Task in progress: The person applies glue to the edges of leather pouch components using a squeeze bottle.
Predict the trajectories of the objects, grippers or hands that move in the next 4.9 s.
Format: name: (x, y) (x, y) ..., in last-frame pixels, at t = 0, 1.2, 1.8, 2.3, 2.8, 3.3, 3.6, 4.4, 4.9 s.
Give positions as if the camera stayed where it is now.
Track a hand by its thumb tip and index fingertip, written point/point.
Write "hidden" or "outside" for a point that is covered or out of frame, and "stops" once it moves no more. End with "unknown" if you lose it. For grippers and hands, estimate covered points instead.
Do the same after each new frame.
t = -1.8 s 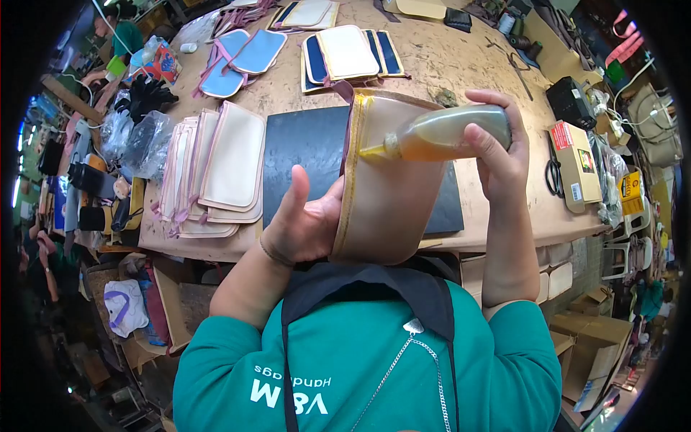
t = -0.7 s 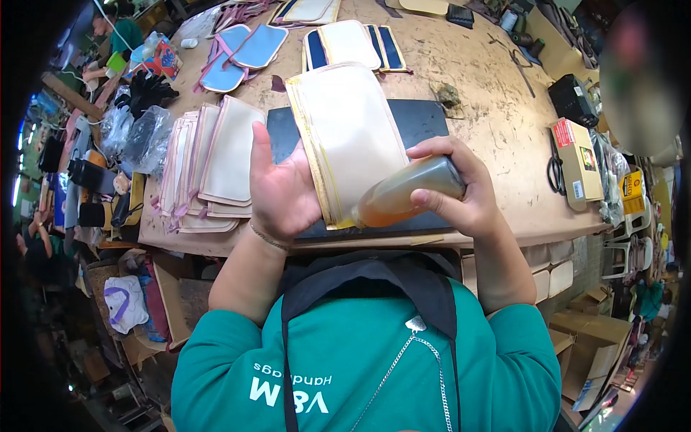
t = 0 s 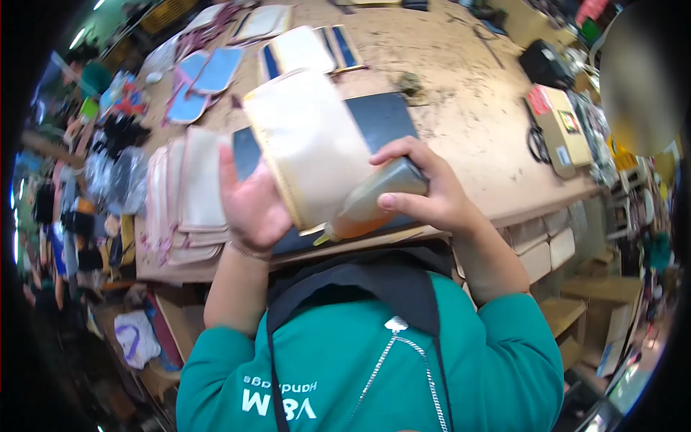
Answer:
squeeze bottle of amber glue: (373, 202) (457, 159) (457, 159) (457, 159) (457, 159) (457, 159) (457, 159) (457, 159) hidden
beige leather zip pouch: (310, 146) (217, 214) (208, 353) (221, 349) (222, 351) (224, 349) (207, 348) stops
beige leather zip pouch: (205, 178) (205, 178) (205, 178) (205, 178) (205, 178) (205, 178) (205, 178) (296, 214) (345, 213)
left hand: (218, 145)/(301, 126) (129, 255)/(200, 201) (199, 370)/(205, 348) (208, 357)/(218, 346) (213, 357)/(230, 360) (218, 364)/(241, 368) (188, 345)/(179, 350) (254, 211)/(257, 184) (310, 225)/(298, 214)
right hand: (382, 201)/(379, 161) (383, 167)/(390, 166) (272, 225)/(264, 225) (277, 226)/(262, 223) (275, 227)/(259, 224) (276, 227)/(259, 222) (274, 228)/(258, 223) (303, 162)/(299, 136) (375, 126)/(365, 136)

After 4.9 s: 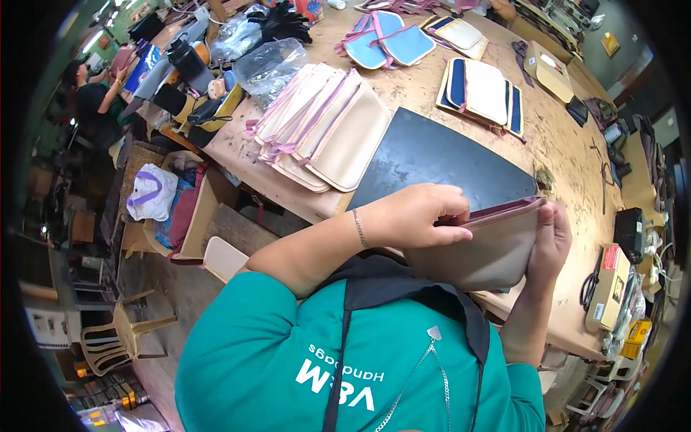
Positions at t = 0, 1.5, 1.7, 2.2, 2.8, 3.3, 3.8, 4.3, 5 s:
squeeze bottle of amber glue: hidden (552, 271) (546, 267) (539, 267) (546, 258) (556, 235) (551, 240) (565, 217) (551, 222)
beige leather zip pouch: (477, 246) (483, 192) (482, 195) (482, 197) (477, 211) (479, 240) (484, 245) stops
left hand: (465, 240)/(457, 224) (480, 224)/(495, 209) (476, 227)/(492, 210) (478, 227)/(493, 212) (479, 232)/(490, 216) (464, 182)/(490, 203) (478, 190)/(499, 202) (479, 176)/(502, 208) (463, 155)/(506, 204)
right hand: (546, 208)/(532, 207) (561, 300)/(591, 268) (551, 294)/(583, 267) (538, 293)/(575, 269) (541, 282)/(580, 263) (551, 257)/(588, 236) (545, 260)/(583, 239) (562, 233)/(594, 214) (564, 231)/(577, 207)

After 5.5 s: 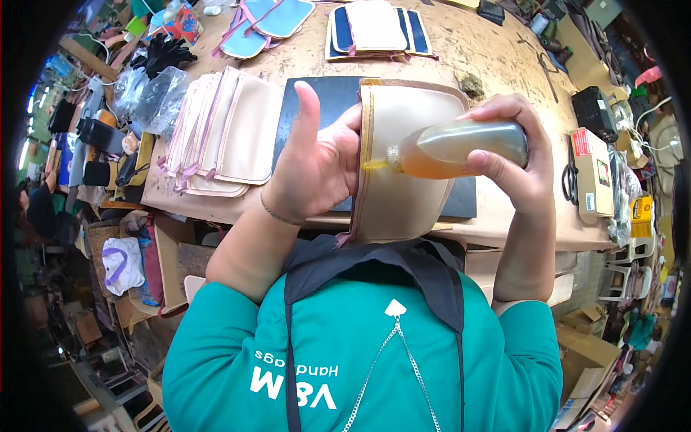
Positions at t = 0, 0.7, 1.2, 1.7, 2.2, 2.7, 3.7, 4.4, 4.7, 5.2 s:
squeeze bottle of amber glue: (456, 149) (447, 179) (443, 204) (488, 157) (486, 101) (474, 131) (435, 198) (436, 171) (425, 199) (442, 132)
beige leather zip pouch: (405, 160) (405, 143) (399, 131) (408, 145) (407, 167) (407, 169) (381, 135) (382, 140) (369, 131) (396, 151)
left hand: (293, 79)/(398, 102) (286, 53)/(393, 71) (281, 45)/(382, 57) (301, 63)/(398, 83) (309, 89)/(403, 113) (309, 83)/(401, 106) (276, 58)/(361, 66) (283, 62)/(364, 71) (272, 58)/(353, 65) (293, 82)/(380, 94)
right hand: (468, 159)/(478, 119) (457, 192)/(467, 152) (450, 216)/(457, 182) (511, 168)/(522, 122) (512, 106)/(515, 72) (496, 131)/(502, 98) (445, 207)/(445, 176) (445, 183)/(454, 145) (434, 208)/(437, 177) (483, 128)/(462, 107)

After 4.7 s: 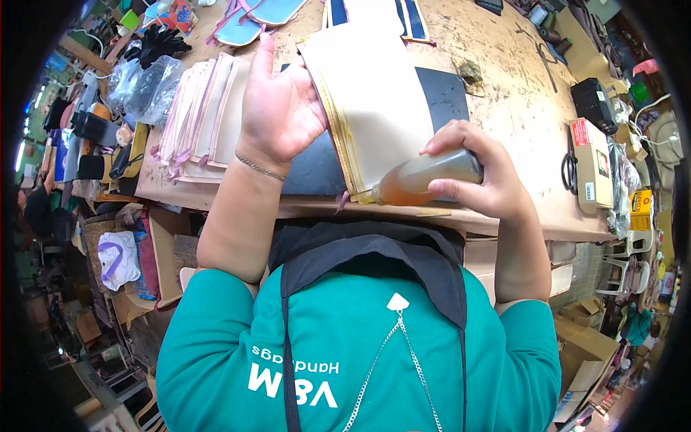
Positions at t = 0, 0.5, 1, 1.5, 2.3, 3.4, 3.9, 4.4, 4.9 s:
squeeze bottle of amber glue: (424, 178) (441, 110) (441, 46) (516, 46) (500, 68) (497, 59) (475, 63) (466, 52) (474, 55)
beige leather zip pouch: (365, 110) (393, 131) (385, 78) (360, 93) (365, 111) (384, 113) (393, 125) (394, 126) (396, 129)
left hand: (265, 37)/(348, 43) (287, 62)/(376, 74) (363, 129)/(374, 93) (361, 155)/(357, 94) (364, 166)/(359, 101) (366, 178)/(363, 108) (362, 185)/(364, 112) (359, 184)/(366, 115) (360, 180)/(369, 119)
right hand: (434, 188)/(436, 156) (483, 105)/(461, 85) (494, 56)/(449, 39) (568, 74)/(560, 34) (528, 99)/(549, 45) (515, 82)/(543, 44) (485, 91)/(518, 48) (474, 80)/(507, 40) (481, 76)/(511, 42)

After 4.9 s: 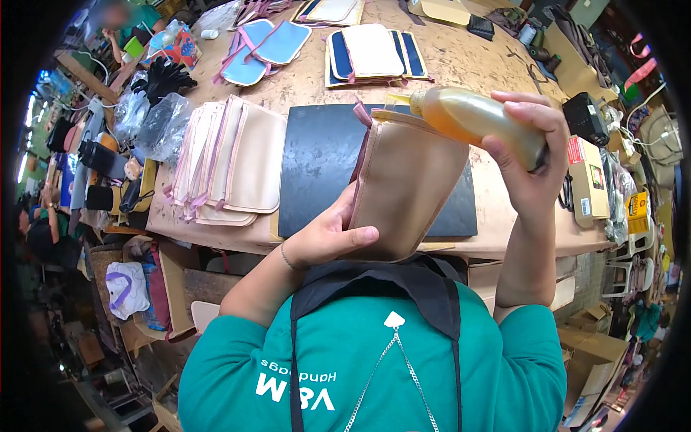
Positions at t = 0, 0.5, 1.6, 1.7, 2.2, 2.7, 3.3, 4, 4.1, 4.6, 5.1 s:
squeeze bottle of amber glue: (477, 122) (469, 128) (435, 180) (434, 179) (427, 188) (417, 210) (419, 218) (465, 133) (462, 136) (442, 170) (420, 206)
beige leather zip pouch: (407, 184) (406, 185) (401, 179) (398, 181) (395, 180) (384, 176) (369, 161) (402, 190) (401, 191) (397, 188) (377, 181)
left hand: (378, 234)/(381, 171) (363, 218)/(384, 173) (300, 170)/(382, 164) (294, 165)/(385, 164) (286, 164)/(382, 159) (284, 155)/(382, 150) (275, 146)/(364, 137) (305, 166)/(387, 166) (305, 166)/(386, 165) (294, 164)/(381, 164) (286, 154)/(379, 151)
right hand: (482, 141)/(509, 108) (484, 131)/(497, 103) (448, 184)/(456, 153) (449, 181)/(457, 151) (438, 192)/(444, 162) (427, 215)/(431, 188) (433, 224)/(434, 196) (482, 134)/(490, 113) (478, 138)/(487, 117) unknown

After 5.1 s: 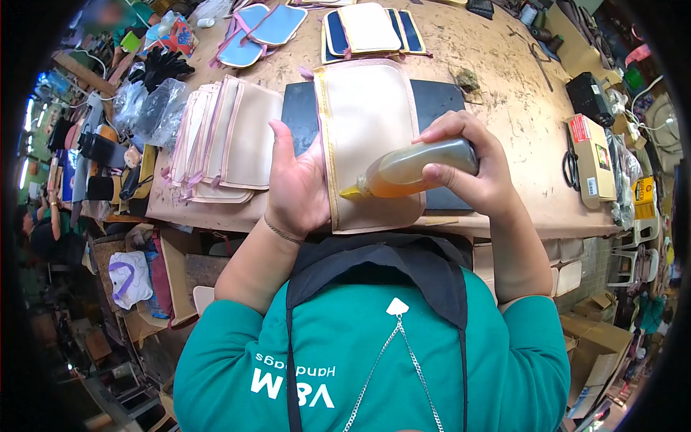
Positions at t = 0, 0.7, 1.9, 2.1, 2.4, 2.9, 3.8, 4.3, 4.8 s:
squeeze bottle of amber glue: (416, 168) (412, 164) (452, 131) (498, 124) (520, 123) (514, 150) stops
beige leather zip pouch: (369, 144) (357, 134) (391, 151) (358, 130) (288, 48) (334, 74) (181, 278) (217, 263) (218, 260)
left hand: (274, 119)/(371, 115) (267, 114)/(356, 107) (296, 124)/(380, 127) (262, 107)/(353, 106) (220, 30)/(273, 15) (244, 47)/(324, 48) (189, 301)/(177, 287) (205, 270)/(204, 269) (227, 266)/(212, 261)
right hand: (425, 172)/(430, 142) (422, 172)/(431, 140) (477, 126)/(478, 100) (541, 110)/(517, 99) (553, 119)/(530, 116) (510, 160)/(526, 175) (191, 285)/(185, 280) (238, 287)/(235, 287) (247, 291)/(248, 288)

